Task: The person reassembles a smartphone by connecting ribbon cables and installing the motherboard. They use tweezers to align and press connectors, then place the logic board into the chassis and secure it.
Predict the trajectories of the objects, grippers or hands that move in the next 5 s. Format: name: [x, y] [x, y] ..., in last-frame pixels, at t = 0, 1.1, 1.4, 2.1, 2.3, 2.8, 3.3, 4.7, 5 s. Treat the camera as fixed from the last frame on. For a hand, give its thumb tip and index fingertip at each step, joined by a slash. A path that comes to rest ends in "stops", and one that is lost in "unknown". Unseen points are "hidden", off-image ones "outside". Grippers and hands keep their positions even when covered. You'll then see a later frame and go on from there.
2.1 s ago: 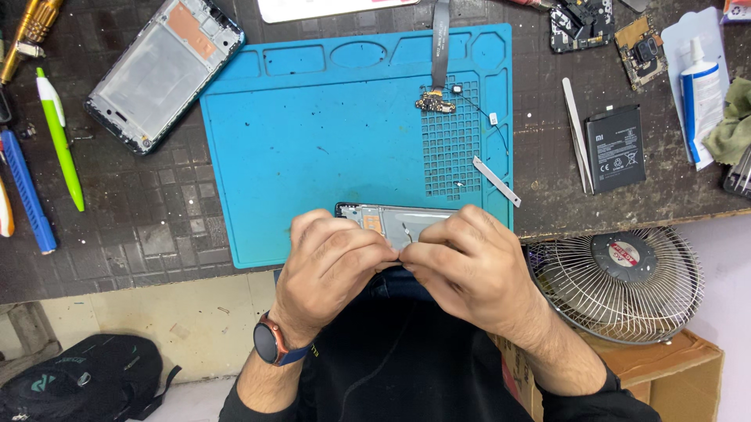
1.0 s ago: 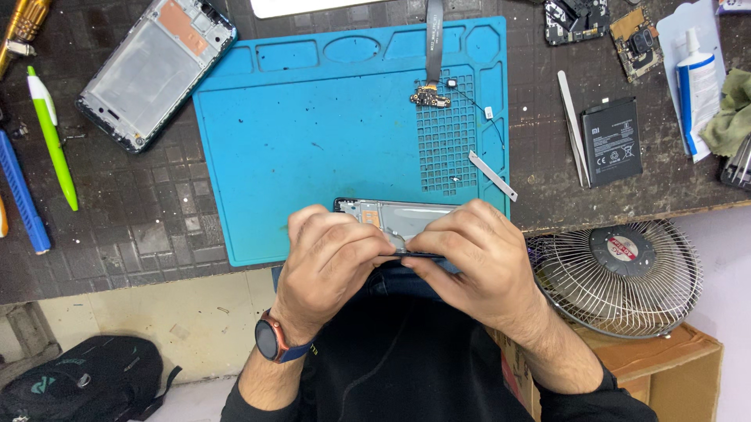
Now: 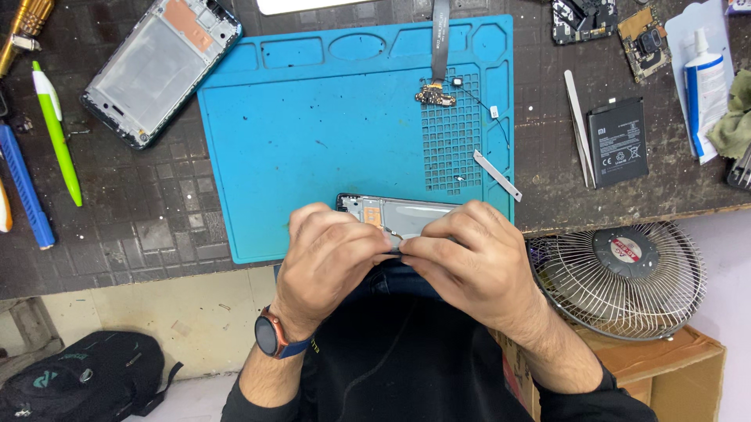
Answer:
phone chassis with thin gold flex cable: [407, 224] [407, 225] [407, 231] [393, 239] [394, 237] [404, 219] [392, 187] [389, 181] [391, 179]
left hand: [389, 250]/[382, 242] [388, 251]/[383, 247] [398, 257]/[386, 247] [383, 230]/[354, 195] [384, 223]/[354, 186] [376, 233]/[348, 210] [316, 207]/[322, 190] [351, 232]/[365, 210] [350, 235]/[369, 208]
right hand: [406, 261]/[410, 243] [412, 261]/[407, 250] [413, 256]/[421, 246] [426, 240]/[427, 222] [426, 234]/[430, 217] [414, 250]/[435, 242] [385, 229]/[394, 221] [448, 206]/[466, 199] [498, 184]/[514, 174]

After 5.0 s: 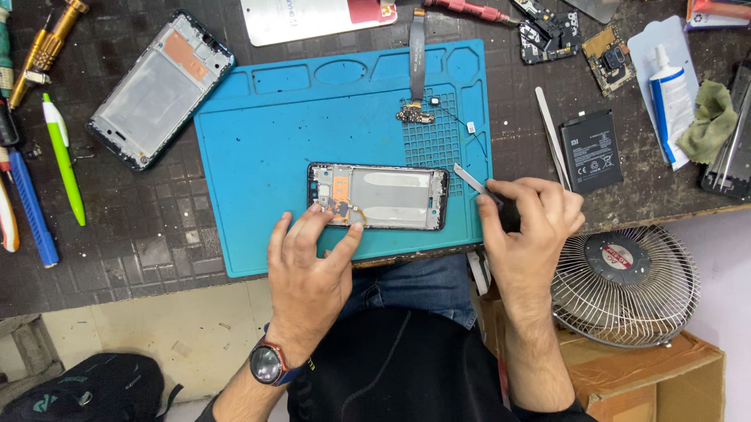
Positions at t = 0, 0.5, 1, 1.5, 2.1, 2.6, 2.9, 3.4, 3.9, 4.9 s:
phone chassis with thin gold flex cable: [378, 197] [381, 198] [380, 201] [374, 209] [370, 205] [368, 220] [358, 218] [328, 208] [335, 214] [342, 210]
thin metal cutter blade: [474, 183] [519, 163] stops
motherboard with camera module: [609, 60] [609, 60] [609, 60] [609, 60] [609, 60] [609, 60] [609, 60] [609, 60] [613, 70] [618, 72]
left hand: [341, 251]/[357, 224] [343, 254]/[356, 226] [342, 259]/[353, 234] [292, 247]/[279, 229] [329, 250]/[289, 217] [307, 272]/[260, 233] [333, 252]/[307, 211] [300, 230]/[293, 192] [300, 197]/[323, 175] [316, 207]/[342, 169]
right hand: [478, 199]/[492, 189] [538, 178]/[539, 182] [472, 204]/[510, 174] [411, 252]/[434, 181] [396, 249]/[423, 177] [441, 224]/[424, 202] [403, 259]/[415, 219] [399, 262]/[408, 231] [613, 112]/[637, 90] [634, 95]/[664, 79]

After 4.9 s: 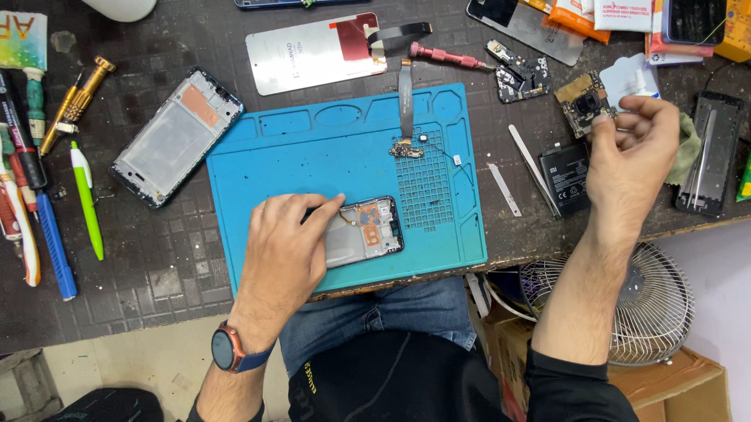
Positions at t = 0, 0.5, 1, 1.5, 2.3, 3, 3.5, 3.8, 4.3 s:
motherboard with camera module: [584, 103] [576, 153] [406, 225] [391, 225] [448, 195] stops
metal tweezers: [534, 171] [534, 171] [534, 171] [534, 171] [534, 171] [536, 156] [520, 209] [439, 215] [407, 211]
left hand: [316, 233]/[339, 197] [340, 226]/[341, 196] [351, 228]/[348, 206] [353, 226]/[348, 206] [351, 233]/[349, 211] [353, 230]/[349, 212] [353, 231]/[348, 211] [349, 229]/[345, 208] [347, 226]/[343, 205]
right hand: [601, 123]/[625, 108] [577, 178]/[592, 170] [423, 254]/[431, 232] [404, 255]/[411, 233] [448, 222]/[463, 205] [549, 180]/[555, 166] [493, 215]/[494, 204] [410, 224]/[414, 214] [390, 221]/[392, 214]

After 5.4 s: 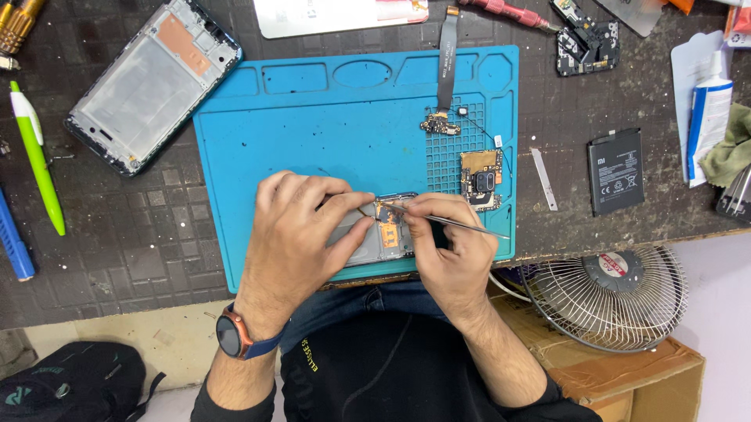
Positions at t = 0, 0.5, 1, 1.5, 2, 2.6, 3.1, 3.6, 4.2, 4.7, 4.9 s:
motherboard with camera module: [480, 179] [480, 179] [480, 179] [480, 179] [480, 179] [477, 180] [408, 229] [401, 228] [399, 227] stops
metal tweezers: [446, 220] [446, 221] [445, 224] [650, 163] [641, 166] stops
left hand: [368, 221]/[365, 199] [366, 223]/[371, 212] [368, 222]/[363, 213] [369, 225]/[365, 215] [369, 228]/[363, 218] [368, 228]/[362, 218] [365, 225]/[357, 216] stops
right hand: [410, 213]/[414, 206] [409, 211]/[412, 205] [407, 213]/[412, 206] [629, 203]/[637, 173] [549, 193]/[610, 148] [478, 221]/[493, 151] [415, 268]/[418, 201] [408, 266]/[409, 198] [403, 269]/[401, 202] [402, 266]/[401, 195] [404, 274]/[411, 186]

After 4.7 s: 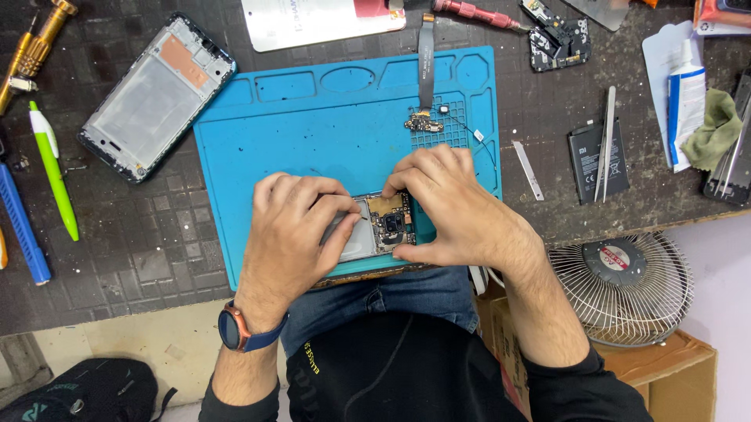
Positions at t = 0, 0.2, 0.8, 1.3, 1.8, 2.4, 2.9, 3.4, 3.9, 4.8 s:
phone chassis with thin gold flex cable: [356, 230] [355, 230] [355, 229] [355, 229] [355, 230] [354, 229] [350, 228] [348, 228] [346, 233] [389, 242]
motherboard with camera module: [391, 222] [389, 221] [391, 221] [390, 222] [391, 223] [392, 220] [390, 219] [388, 216] [387, 220] [405, 198]
left hand: [354, 217]/[349, 210] [354, 217]/[347, 211] [354, 217]/[347, 210] [354, 216]/[347, 210] [365, 227]/[360, 204] [372, 235]/[363, 213] [372, 238]/[362, 208] [374, 244]/[360, 196] [357, 269]/[342, 185] [416, 257]/[382, 212]
right hand: [395, 258]/[390, 190] [397, 265]/[399, 181] [407, 265]/[404, 189] [408, 257]/[404, 192] [404, 251]/[395, 190] [404, 246]/[392, 195] [395, 260]/[390, 219] [389, 275]/[384, 239] [386, 277]/[385, 240] [425, 251]/[438, 208]

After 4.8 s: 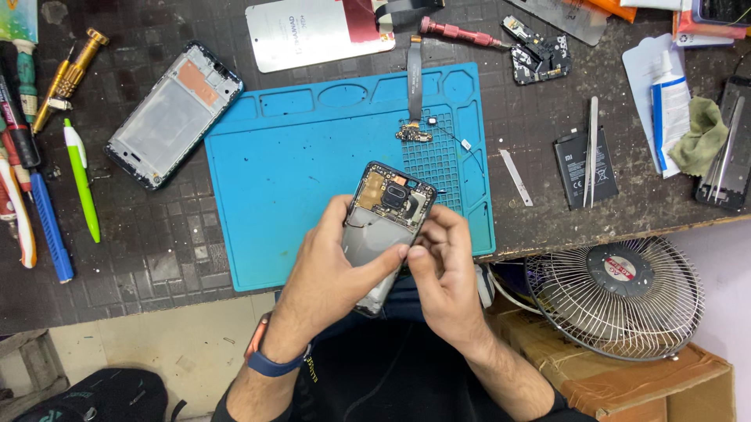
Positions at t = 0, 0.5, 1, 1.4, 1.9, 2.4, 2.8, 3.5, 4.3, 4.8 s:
phone chassis with thin gold flex cable: [380, 238] [400, 243] [345, 225] [262, 221] [340, 223] [373, 226] stops
motherboard with camera module: [393, 196] [382, 206] [300, 204] [205, 221] [293, 222] [327, 223] [330, 224] stops
small circuit board with black ribbon cable: [414, 111] [414, 111] [414, 111] [414, 111] [414, 111] [414, 111] [414, 111] [413, 107] [426, 111] [470, 158]
left hand: [403, 248]/[373, 210] [360, 217]/[377, 217] [294, 214]/[293, 199] [201, 231]/[194, 212] [295, 233]/[283, 209] [325, 233]/[308, 208] [334, 238]/[303, 211] [335, 240]/[303, 215] stops
right hand: [415, 247]/[427, 206] [426, 223]/[417, 184] [459, 204]/[465, 177] [534, 211]/[538, 203] [439, 197]/[445, 192] [516, 173]/[519, 174] [547, 153]/[561, 147] [421, 140]/[428, 125] [454, 113]/[457, 114] [516, 150]/[518, 148]

